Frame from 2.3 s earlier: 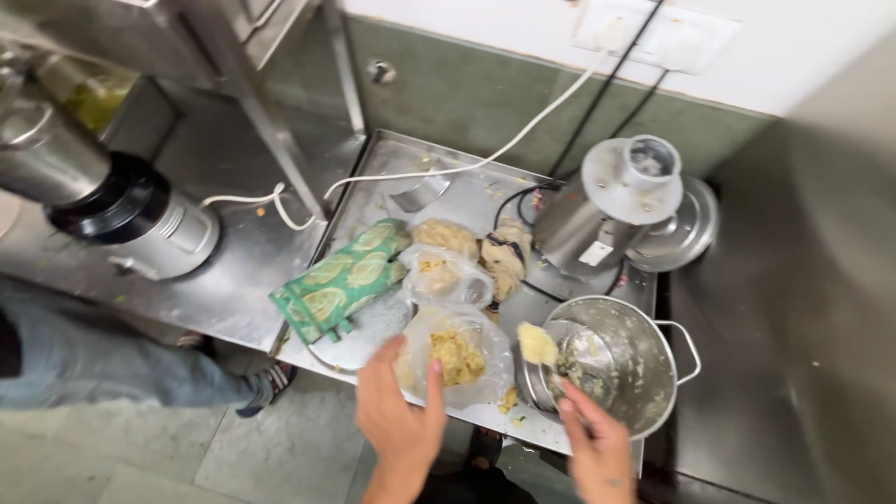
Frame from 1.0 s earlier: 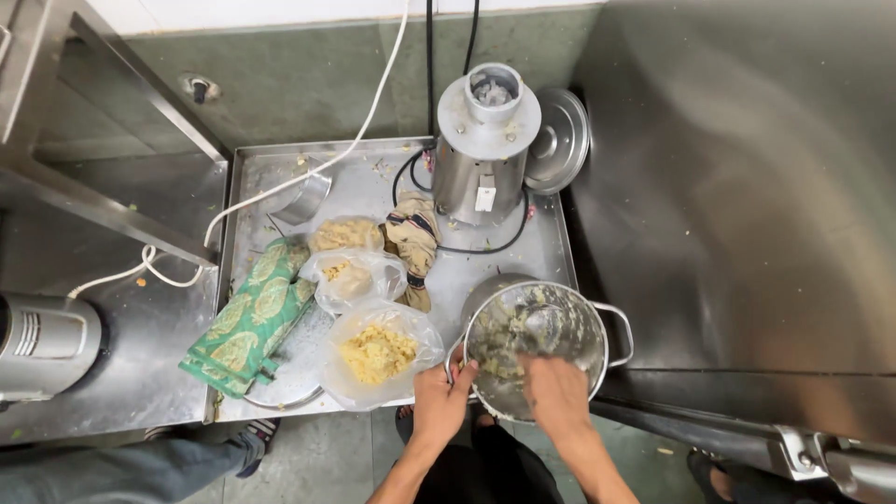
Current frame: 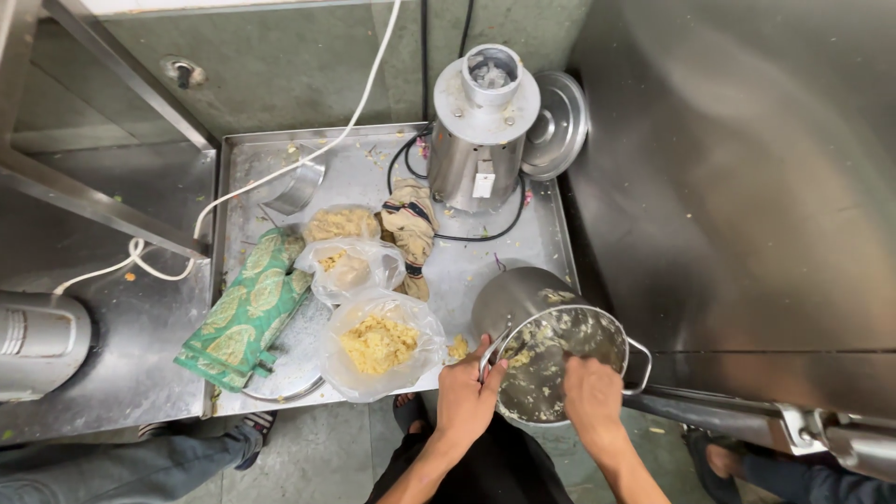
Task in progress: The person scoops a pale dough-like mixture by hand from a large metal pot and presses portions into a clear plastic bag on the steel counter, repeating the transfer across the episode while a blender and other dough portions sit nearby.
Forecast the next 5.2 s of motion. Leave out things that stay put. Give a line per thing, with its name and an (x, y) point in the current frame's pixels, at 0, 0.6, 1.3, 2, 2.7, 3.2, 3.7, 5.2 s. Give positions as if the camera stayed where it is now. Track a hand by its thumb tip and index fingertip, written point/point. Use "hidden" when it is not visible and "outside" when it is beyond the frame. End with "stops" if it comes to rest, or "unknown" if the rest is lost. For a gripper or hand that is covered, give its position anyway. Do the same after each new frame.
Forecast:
large steel pot with two handles: (552, 356) (552, 344) (501, 321) (523, 323) (544, 359) (545, 355) (542, 353) (502, 292)
metal spoon: hidden (528, 343) (405, 357) (525, 389) (510, 351) (509, 355) (507, 358) (376, 370)
left hand: (501, 362)/(492, 364) (493, 347)/(493, 354) (323, 401)/(327, 401) (485, 365)/(481, 368) (481, 358)/(481, 359) (487, 356)/(482, 347) (485, 356)/(481, 365) (324, 379)/(334, 381)
right hand: (575, 376)/(573, 373) (517, 372)/(505, 359) (462, 383)/(453, 356) (565, 392)/(561, 378) (520, 373)/(514, 361) (551, 388)/(551, 386) (516, 369)/(505, 354) (432, 386)/(431, 365)

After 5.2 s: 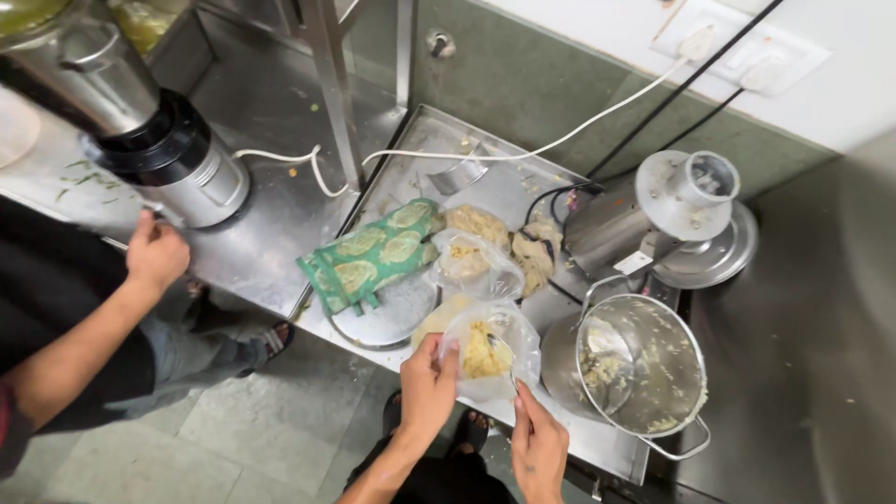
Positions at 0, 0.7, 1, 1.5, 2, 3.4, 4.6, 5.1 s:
metal spoon: (504, 364) (660, 404) (624, 396) (617, 372) stops
large clear plastic bag of pale yellow mixture: (486, 350) (490, 345) (490, 348) (491, 359) (481, 347) (461, 415) (468, 358) (463, 372)
left hand: (456, 346)/(459, 352) (457, 332)/(463, 336) (465, 331)/(469, 338) (462, 358)/(459, 353) (432, 311)/(431, 316) (460, 417)/(464, 394) (479, 352)/(478, 337) (479, 335)/(482, 340)
right hand: (519, 403)/(522, 384) (630, 436)/(647, 416) (623, 429)/(635, 416) (530, 400)/(538, 388) (520, 380)/(522, 387) (544, 357)/(542, 350) (487, 353)/(486, 350) (490, 350)/(494, 341)

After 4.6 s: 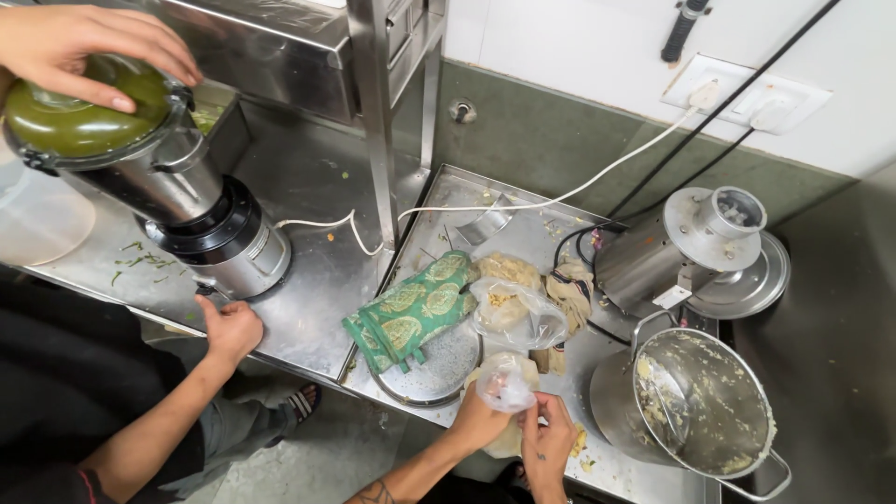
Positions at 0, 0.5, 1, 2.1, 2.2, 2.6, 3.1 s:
large steel pot with two handles: (689, 402) (689, 402) (689, 402) (689, 402) (689, 402) (683, 402) (546, 425)
left hand: (523, 399)/(519, 384) (519, 381)/(521, 387) (517, 382)/(501, 376) (504, 328)/(492, 286) (522, 327)/(501, 271) (673, 340)/(645, 343) (455, 363)/(470, 375)
right hand: (530, 400)/(529, 397) (532, 396)/(534, 386) (528, 397)/(531, 395) (553, 377)/(557, 366) (555, 385)/(559, 374) (755, 494)/(765, 498) unknown

